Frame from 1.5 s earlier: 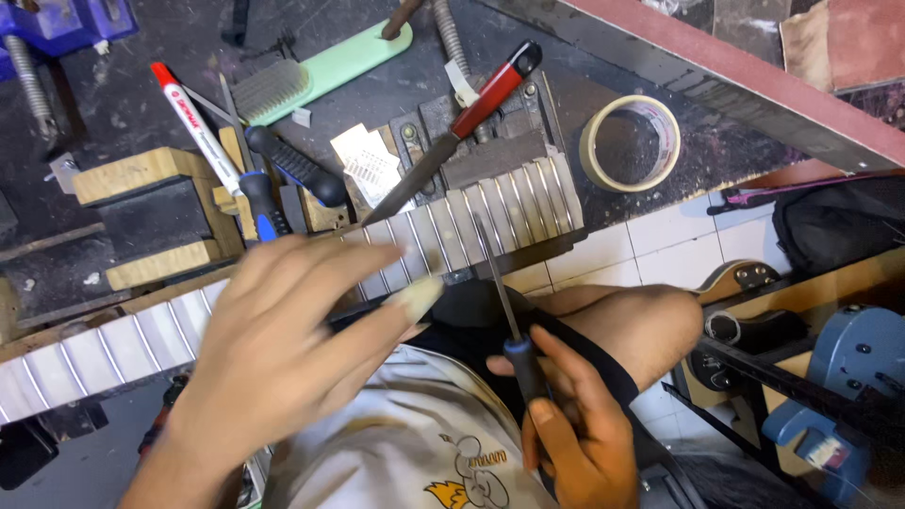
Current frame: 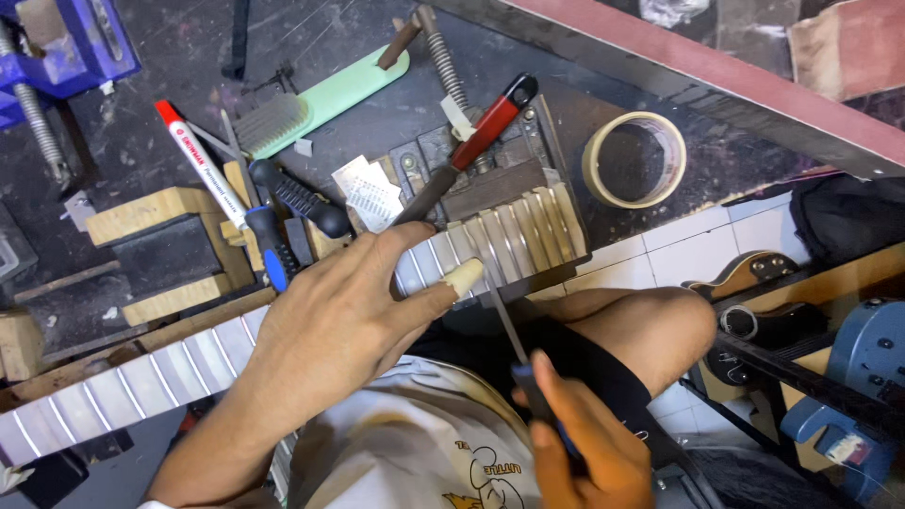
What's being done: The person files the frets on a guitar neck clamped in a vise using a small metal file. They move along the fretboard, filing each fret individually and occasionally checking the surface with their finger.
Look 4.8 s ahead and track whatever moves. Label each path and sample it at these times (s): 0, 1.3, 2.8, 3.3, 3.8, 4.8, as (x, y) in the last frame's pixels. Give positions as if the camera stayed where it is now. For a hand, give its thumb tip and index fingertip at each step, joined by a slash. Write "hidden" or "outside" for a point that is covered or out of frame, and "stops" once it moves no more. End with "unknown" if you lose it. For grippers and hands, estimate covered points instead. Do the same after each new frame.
small metal file with black and blue handle: (518, 352) (501, 309) (529, 364) (512, 377) (499, 328) (503, 350)
left hand: (437, 308)/(449, 271) (441, 307)/(446, 276) (445, 326)/(452, 303) (448, 320)/(470, 300) (427, 305)/(473, 281) (442, 310)/(440, 276)
right hand: (543, 412)/(536, 354) (530, 390)/(521, 317) (559, 434)/(558, 375) (520, 442)/(529, 400) (504, 399)/(509, 348) (511, 414)/(516, 366)

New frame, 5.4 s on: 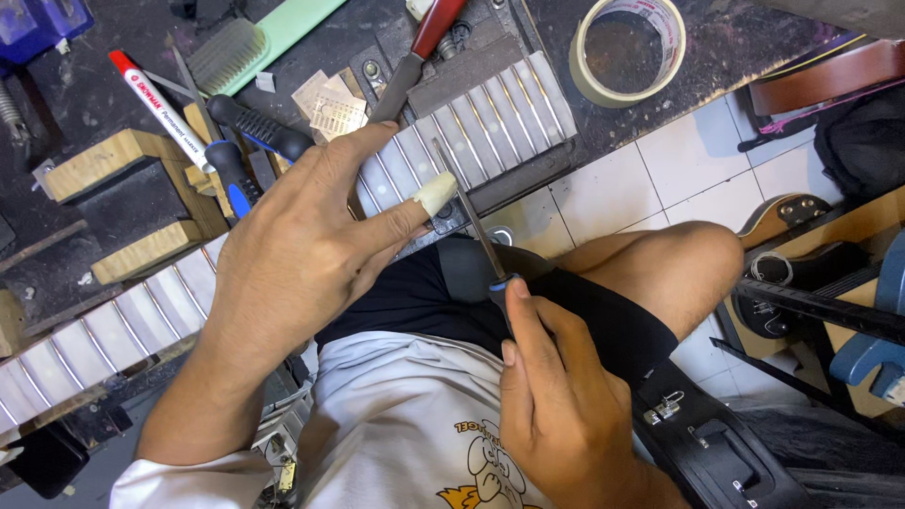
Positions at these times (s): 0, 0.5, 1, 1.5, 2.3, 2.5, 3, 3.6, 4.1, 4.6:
small metal file with black and blue handle: (495, 266) (475, 207) (471, 199) (486, 246) (491, 254) (498, 257) (460, 186) (452, 187) (513, 279) (501, 264)
left hand: (423, 219)/(420, 186) (422, 218)/(440, 185) (415, 209)/(438, 172) (423, 218)/(424, 185) (426, 225)/(417, 192) (418, 211)/(433, 158) (411, 208)/(417, 158) (413, 208)/(425, 149) (410, 203)/(445, 161) (412, 211)/(446, 170)
right hand: (517, 345)/(519, 286) (494, 300)/(497, 235) (488, 294)/(492, 224) (508, 329)/(509, 264) (515, 328)/(512, 272) (522, 333)/(522, 279) (477, 277)/(477, 204) (477, 271)/(478, 198) (533, 348)/(533, 296) (520, 336)/(522, 281)

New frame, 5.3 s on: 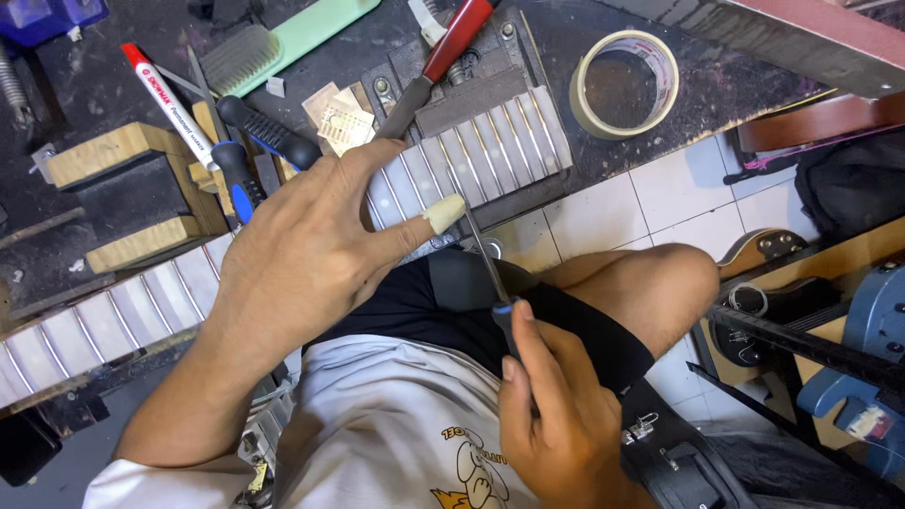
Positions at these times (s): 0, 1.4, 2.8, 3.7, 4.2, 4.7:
small metal file with black and blue handle: (499, 290) (503, 253) (487, 253) (470, 202) (493, 268) (495, 263)
left hand: (416, 228)/(449, 194) (414, 233)/(459, 204) (427, 226)/(415, 166) (432, 224)/(397, 155) (435, 238)/(388, 175) (429, 230)/(440, 182)
right hand: (515, 363)/(521, 311) (534, 328)/(538, 268) (502, 323)/(503, 261) (494, 283)/(491, 223) (521, 331)/(516, 288) (529, 330)/(526, 279)

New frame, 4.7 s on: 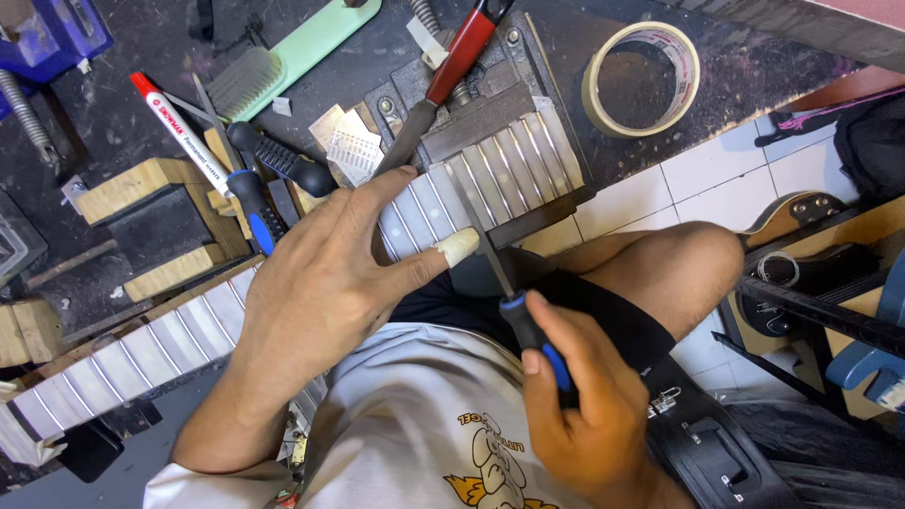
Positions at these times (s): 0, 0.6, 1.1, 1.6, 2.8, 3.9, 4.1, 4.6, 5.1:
small metal file with black and blue handle: (506, 286) (508, 268) (528, 335) (524, 331) (482, 238) (517, 312) (515, 304) (536, 291) (517, 319)
left hand: (440, 261)/(448, 213) (438, 260)/(464, 232) (446, 257)/(416, 187) (447, 264)/(400, 199) (438, 252)/(440, 213) (451, 258)/(400, 179) (434, 263)/(470, 227) (435, 269)/(434, 246) (430, 263)/(451, 246)
right hand: (542, 351)/(538, 302) (545, 337)/(542, 282) (548, 397)/(549, 343) (547, 386)/(547, 345) (515, 313)/(504, 253) (547, 373)/(532, 314) (549, 359)/(536, 311) (566, 373)/(577, 309) (532, 384)/(542, 343)

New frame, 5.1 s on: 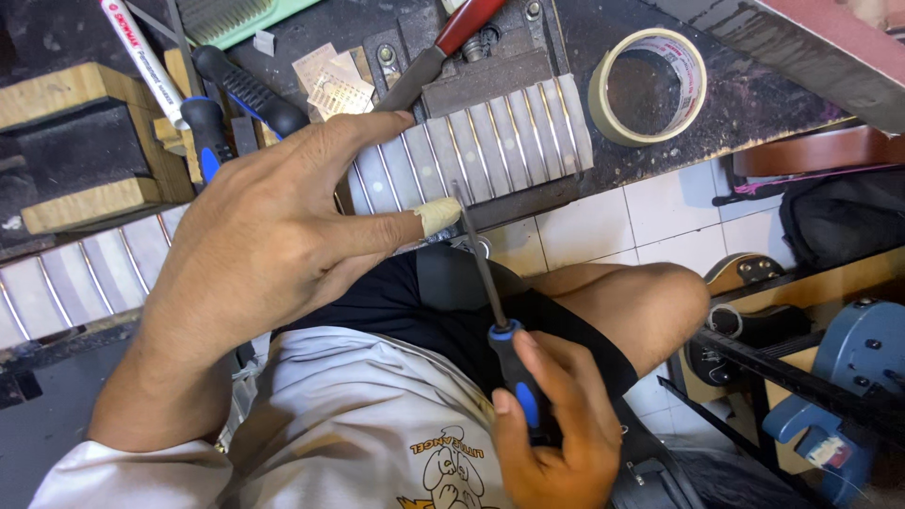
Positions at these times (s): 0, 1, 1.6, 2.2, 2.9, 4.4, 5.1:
small metal file with black and blue handle: (498, 311) (489, 286) (504, 312) (471, 207) (490, 291) (505, 324) (506, 292)
left hand: (413, 226)/(441, 210) (433, 227)/(429, 200) (437, 211)/(397, 124) (426, 218)/(419, 183) (425, 228)/(428, 202) (424, 223)/(456, 191) (410, 221)/(458, 192)
right hand: (506, 386)/(523, 340) (499, 351)/(496, 306) (494, 378)/(500, 333) (478, 325)/(475, 240) (500, 377)/(489, 316) (503, 397)/(516, 341) (540, 381)/(539, 308)

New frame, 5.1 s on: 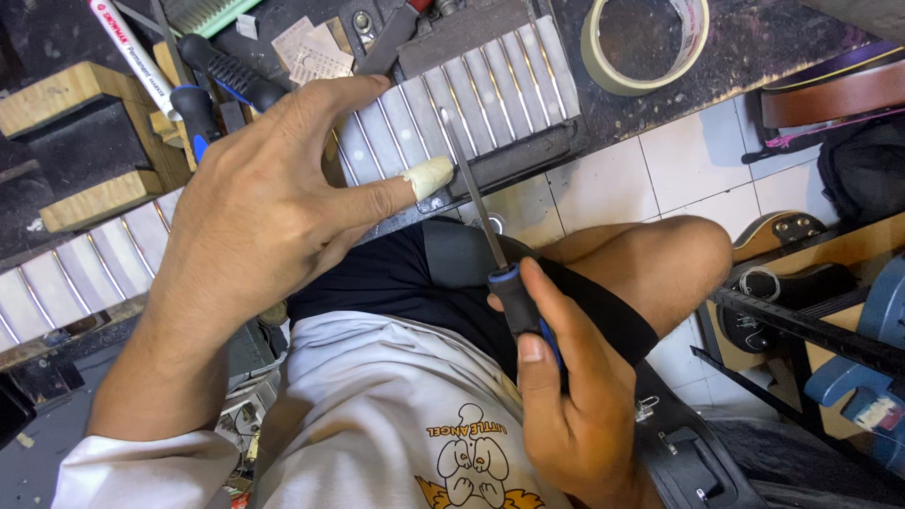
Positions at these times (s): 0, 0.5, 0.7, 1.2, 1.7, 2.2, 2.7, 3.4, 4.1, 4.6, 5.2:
small metal file with black and blue handle: (498, 254) (481, 224) (513, 278) (508, 260) (482, 168) (508, 251) (543, 230) (516, 239) (498, 190) (528, 260) (480, 132)
left hand: (396, 190)/(438, 154) (398, 185)/(447, 148) (403, 183)/(436, 134) (403, 177)/(458, 152) (398, 173)/(416, 145) (387, 159)/(430, 119) (402, 173)/(457, 144) (381, 162)/(461, 124) (392, 163)/(451, 129) (386, 160)/(447, 115) (391, 158)/(447, 112)
right hand: (537, 342)/(533, 269) (506, 311)/(500, 235) (536, 353)/(532, 305) (529, 322)/(510, 291) (506, 283)/(481, 205) (520, 326)/(504, 259) (569, 318)/(588, 246) (536, 307)/(533, 239) (515, 279)/(519, 202) (563, 316)/(554, 248) (509, 227)/(503, 144)

